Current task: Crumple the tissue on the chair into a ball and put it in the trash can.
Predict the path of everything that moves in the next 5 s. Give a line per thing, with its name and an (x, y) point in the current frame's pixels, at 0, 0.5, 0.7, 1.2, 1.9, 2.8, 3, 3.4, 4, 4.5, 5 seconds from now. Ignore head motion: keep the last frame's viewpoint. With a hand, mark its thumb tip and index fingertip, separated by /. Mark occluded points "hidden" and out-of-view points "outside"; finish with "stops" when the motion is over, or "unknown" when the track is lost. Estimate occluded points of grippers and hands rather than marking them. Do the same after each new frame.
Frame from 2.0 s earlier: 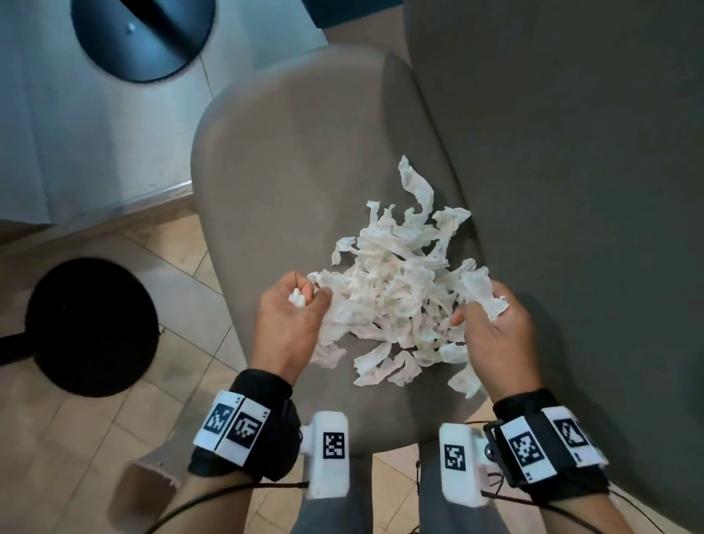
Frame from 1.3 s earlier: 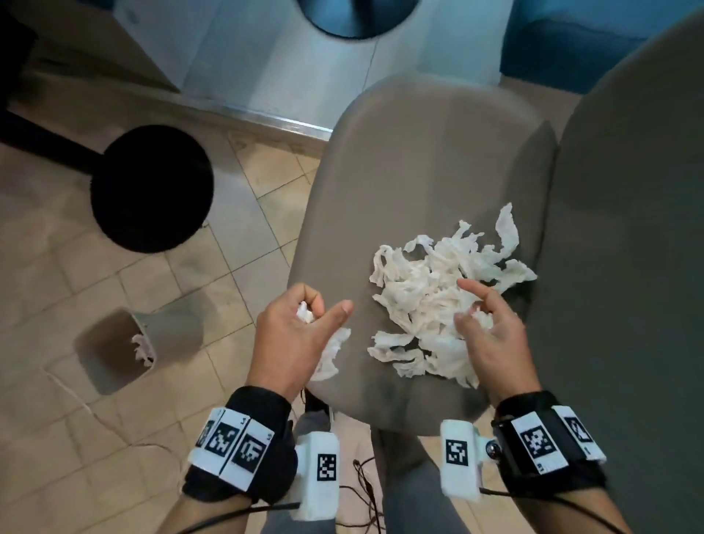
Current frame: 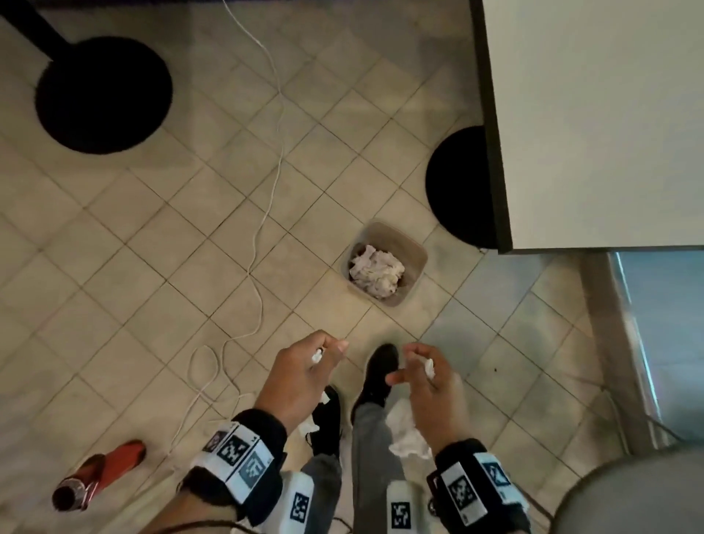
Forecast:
white tissue wad: (317, 358) (337, 283) (347, 267) (378, 265) hidden hidden hidden hidden hidden hidden hidden
white tissue wad: (409, 421) (395, 323) (395, 285) (395, 254) hidden hidden hidden hidden hidden hidden hidden
left hand: (345, 341)/(339, 363) (358, 287)/(352, 269) (346, 281)/(356, 252) (372, 261)/(380, 237) (311, 311)/(322, 291) unknown
right hand: (413, 354)/(403, 353) (394, 295)/(396, 288) (395, 291)/(394, 271) (384, 261)/(394, 248) (383, 336)/(380, 329) unknown

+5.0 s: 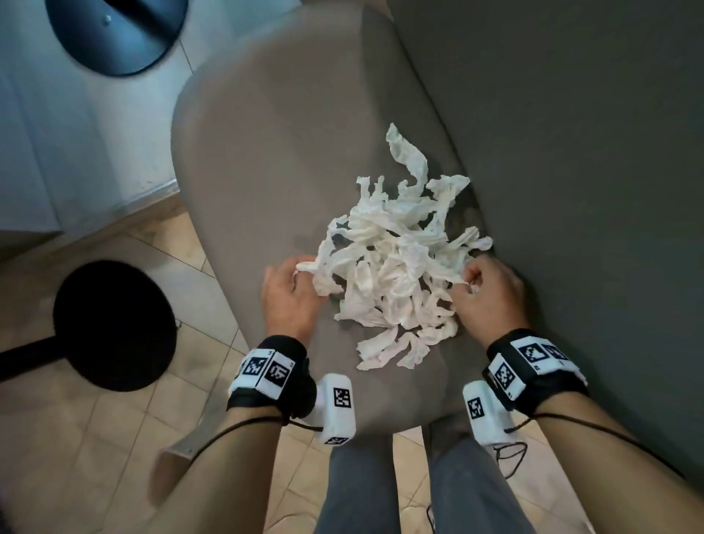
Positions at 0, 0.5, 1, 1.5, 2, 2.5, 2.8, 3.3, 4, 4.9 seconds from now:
white tissue wad: (319, 271) (336, 284) (322, 292) (340, 276) (315, 293) (334, 326) (342, 319) (325, 341) (410, 381) (353, 359)
white tissue wad: (453, 270) (429, 266) (450, 265) (455, 246) (473, 265) (477, 287) (473, 288) (467, 290) (472, 287) (454, 339)
left hand: (307, 268)/(323, 256) (353, 283)/(340, 276) (305, 292)/(313, 312) (352, 273)/(336, 253) (303, 293)/(311, 283) (340, 318)/(337, 303) (342, 314)/(335, 323) (300, 330)/(305, 315) (426, 376)/(397, 347) (337, 330)/(342, 338)
right hand: (465, 289)/(466, 286) (420, 279)/(423, 248) (469, 246)/(476, 285) (457, 253)/(455, 227) (475, 279)/(474, 279) (467, 302)/(475, 282) (450, 308)/(457, 316) (453, 311)/(469, 295) (469, 302)/(473, 291) (467, 332)/(452, 316)

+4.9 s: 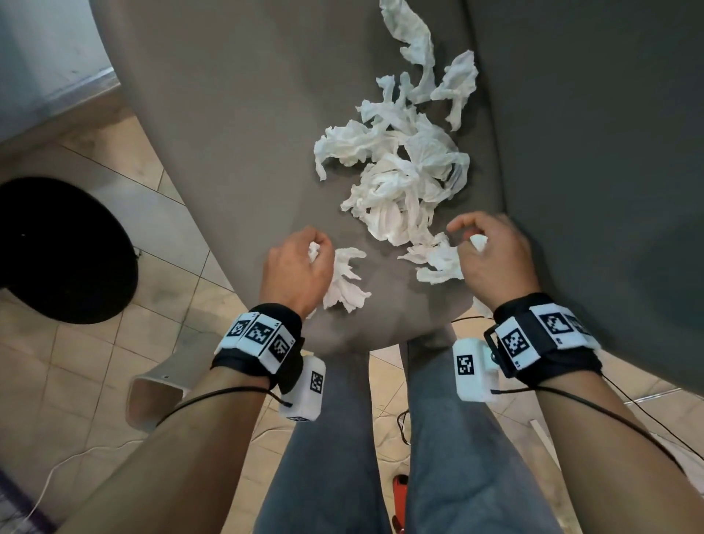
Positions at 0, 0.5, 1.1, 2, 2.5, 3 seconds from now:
white tissue wad: (339, 277) (328, 276) (257, 293) (270, 500) outside outside
white tissue wad: (444, 258) (451, 250) (439, 264) (352, 445) outside (171, 512)
left hand: (322, 243)/(329, 253) (318, 260)/(321, 255) (270, 270)/(250, 244) (257, 471)/(267, 472) outside outside
right hand: (465, 245)/(450, 228) (460, 251)/(461, 242) (429, 159)/(431, 228) (246, 393)/(302, 400) outside (165, 504)/(150, 517)

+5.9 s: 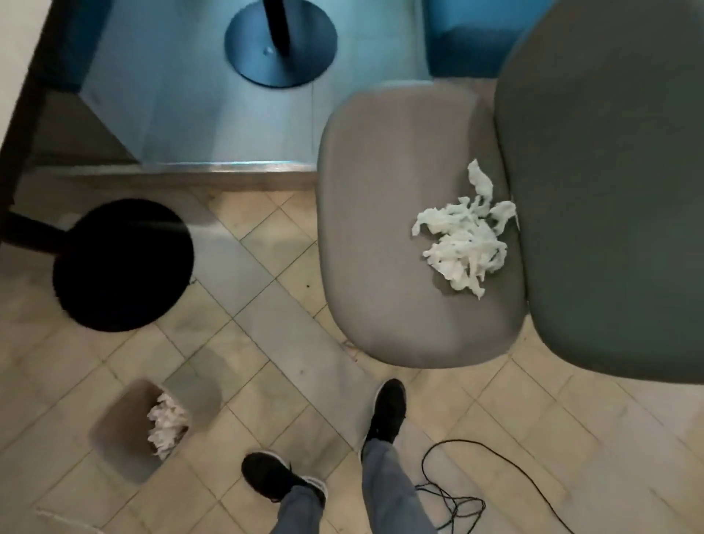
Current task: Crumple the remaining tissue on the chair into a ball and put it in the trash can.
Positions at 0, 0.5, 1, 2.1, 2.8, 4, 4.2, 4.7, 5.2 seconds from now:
white tissue wad: (481, 187) (481, 187) (481, 187) (476, 182) (444, 164) (425, 234) (410, 264) (435, 231) (454, 255)
white tissue wad: (465, 250) (465, 250) (465, 250) (470, 248) (487, 229) (466, 237) (462, 244) (514, 221) (484, 268)

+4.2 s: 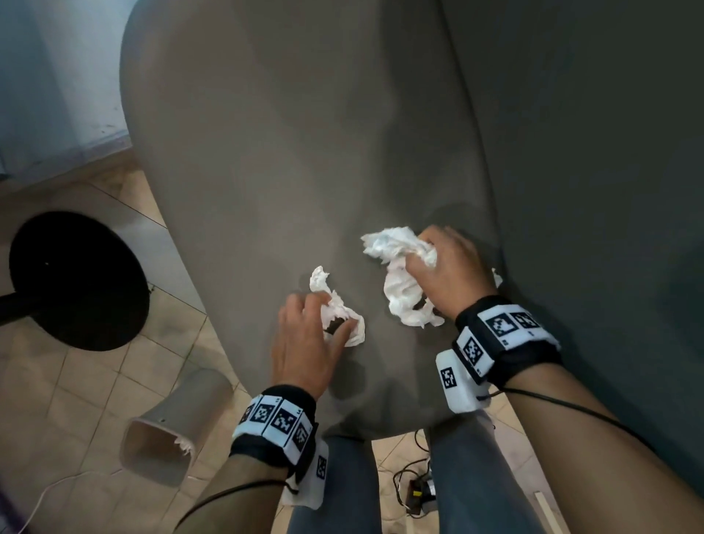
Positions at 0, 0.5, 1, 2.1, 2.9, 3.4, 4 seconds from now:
white tissue wad: (336, 309) (348, 281) (397, 285) (250, 447) outside outside outside
white tissue wad: (405, 270) (475, 249) (439, 307) (380, 414) (311, 444) outside outside
left hand: (353, 324)/(330, 303) (353, 284)/(360, 271) (393, 282)/(384, 276) (250, 433)/(252, 442) outside outside outside
right hand: (408, 257)/(417, 255) (480, 239)/(475, 241) (430, 302)/(436, 302) (344, 387)/(379, 417) (319, 426)/(293, 444) outside outside

